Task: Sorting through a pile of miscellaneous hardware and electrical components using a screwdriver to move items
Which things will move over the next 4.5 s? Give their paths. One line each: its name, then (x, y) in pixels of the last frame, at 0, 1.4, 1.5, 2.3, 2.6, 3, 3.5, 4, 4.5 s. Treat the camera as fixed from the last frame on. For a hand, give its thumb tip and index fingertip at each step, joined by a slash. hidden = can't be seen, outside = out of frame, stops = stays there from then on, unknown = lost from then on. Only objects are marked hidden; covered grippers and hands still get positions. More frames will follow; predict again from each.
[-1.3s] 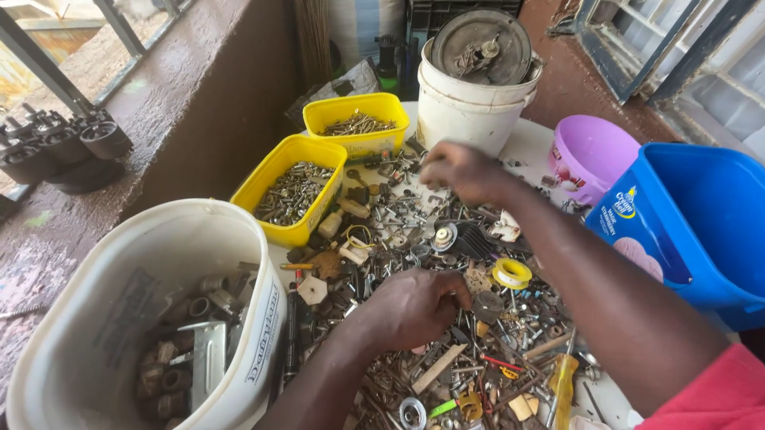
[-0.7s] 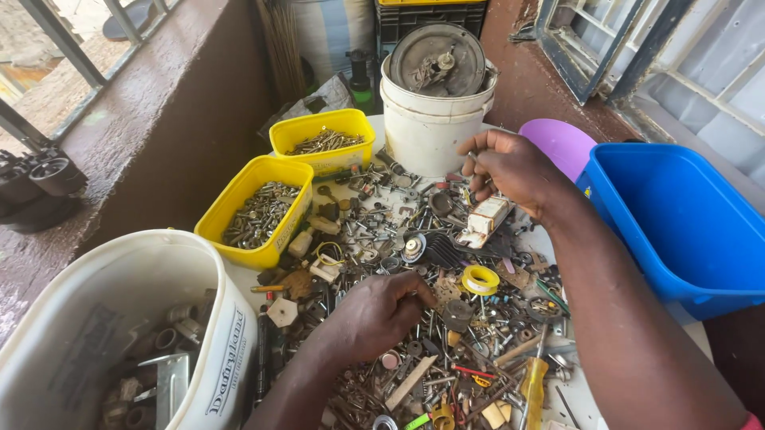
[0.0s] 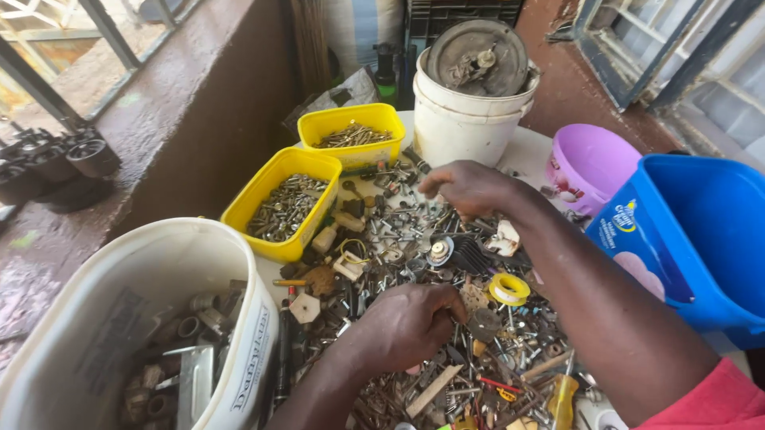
dark thick metal bolt: (415, 158) (428, 167) (435, 173) (473, 142) (742, 168) hidden hidden hidden hidden
left hand: (443, 320)/(461, 319) (441, 322)/(463, 321) (440, 320)/(464, 319) (437, 315)/(463, 316) (447, 322)/(470, 325) (452, 326)/(475, 327) (447, 332)/(464, 339) (446, 337)/(464, 344) (446, 342)/(462, 351)
right hand: (451, 188)/(421, 193) (424, 152)/(413, 154) (409, 151)/(417, 153) (464, 157)/(471, 163) (700, 175)/(704, 191) (539, 181)/(533, 171) (388, 235)/(380, 231) (378, 239)/(382, 249) (365, 270)/(365, 259)

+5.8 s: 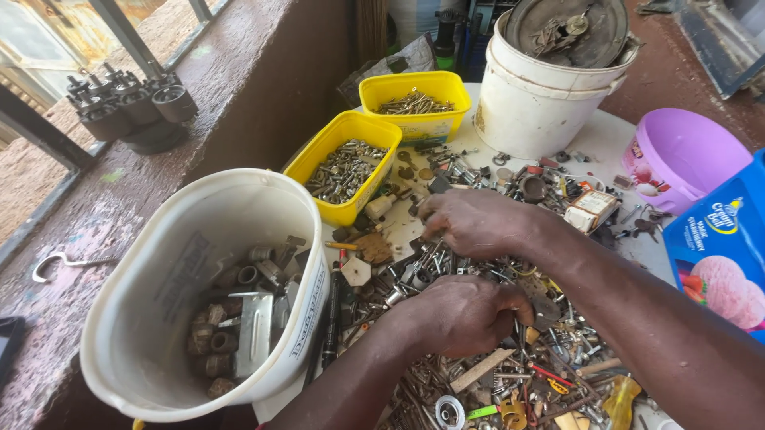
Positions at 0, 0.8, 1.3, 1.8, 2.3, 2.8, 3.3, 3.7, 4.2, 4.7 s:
cream rectangular plastic connector: hidden hidden hidden hidden hidden (467, 206) (454, 197) (435, 179) stops
white plastic cylinder cap: (379, 207) (405, 217) (410, 222) stops
beige plastic block: hidden hidden hidden hidden (449, 210) (406, 208) stops
right hand: (449, 232)/(424, 245) (457, 219)/(428, 228) (434, 201)/(426, 213) (424, 205)/(401, 205) (453, 181)/(441, 177) (449, 166)/(434, 166) (464, 194)/(444, 188) (477, 158)/(457, 151) (499, 194)/(479, 186) (525, 185)/(505, 175)

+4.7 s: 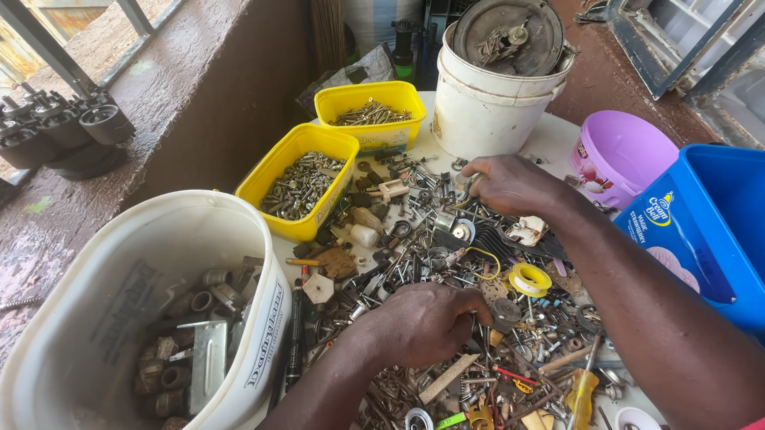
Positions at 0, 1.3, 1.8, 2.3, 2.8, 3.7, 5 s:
small round metal motor with white gear: (457, 228) (457, 228) (457, 228) (457, 228) (438, 224) (428, 226) (382, 203)
black finned heat sink: (490, 242) (490, 242) (490, 242) (490, 242) (490, 242) (490, 242) (478, 226)
left hand: (462, 321)/(488, 322) (460, 321)/(487, 321) (465, 320)/(489, 324) (462, 323)/(490, 324) (463, 321)/(489, 326) (431, 275)/(431, 249) (415, 244)/(424, 240)
right hand: (481, 190)/(462, 180) (439, 174)/(446, 186) (487, 135)/(475, 149) (471, 168)/(457, 177) (440, 194)/(419, 189) (498, 211)/(474, 218) (515, 247)/(486, 211)

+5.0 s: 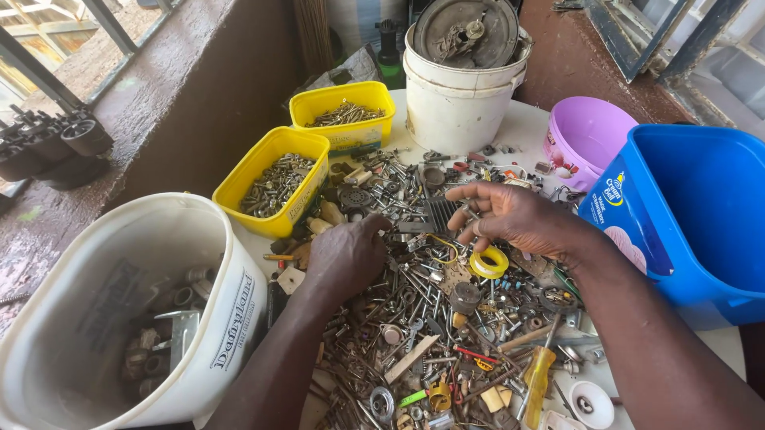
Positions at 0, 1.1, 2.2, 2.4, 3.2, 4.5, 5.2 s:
black finned heat sink: (441, 215) hidden (437, 222) (437, 222) (437, 222) (395, 192) (402, 205)
left hand: (382, 234)/(393, 231) (354, 219)/(355, 204) (376, 224)/(390, 217) (403, 263)/(400, 260) (363, 190)/(403, 203) (379, 229)/(386, 217) (379, 229)/(395, 224)
right hand: (474, 232)/(449, 200) (387, 215)/(393, 216) (430, 208)/(424, 198) (477, 212)/(457, 215) (472, 185)/(458, 209) (479, 221)/(465, 219) (463, 279)/(436, 283)

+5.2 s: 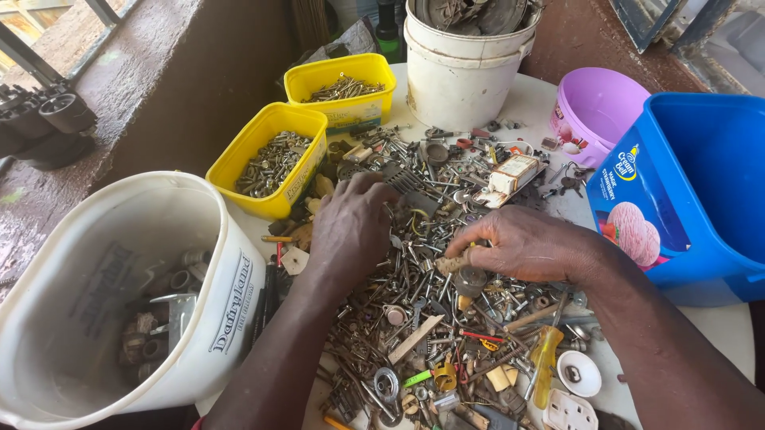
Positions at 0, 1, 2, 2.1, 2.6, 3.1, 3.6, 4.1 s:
black finned heat sink: (404, 183) (382, 175) stops
grey metal rod: hidden hidden hidden hidden (426, 194) (687, 171) hidden hidden
left hand: (381, 208)/(397, 203) (359, 203)/(350, 192) (395, 229)/(400, 225) (402, 229)/(404, 226) (410, 207)/(411, 209) (420, 231)/(421, 217) (454, 248)/(447, 222) (439, 254)/(431, 251)
right hand: (469, 258)/(440, 263) (467, 257)/(447, 258) (454, 180)/(461, 183) (442, 173)/(453, 184) (446, 184)/(453, 200) (715, 120)/(705, 145) (559, 196)/(538, 191) (518, 224)/(507, 170)

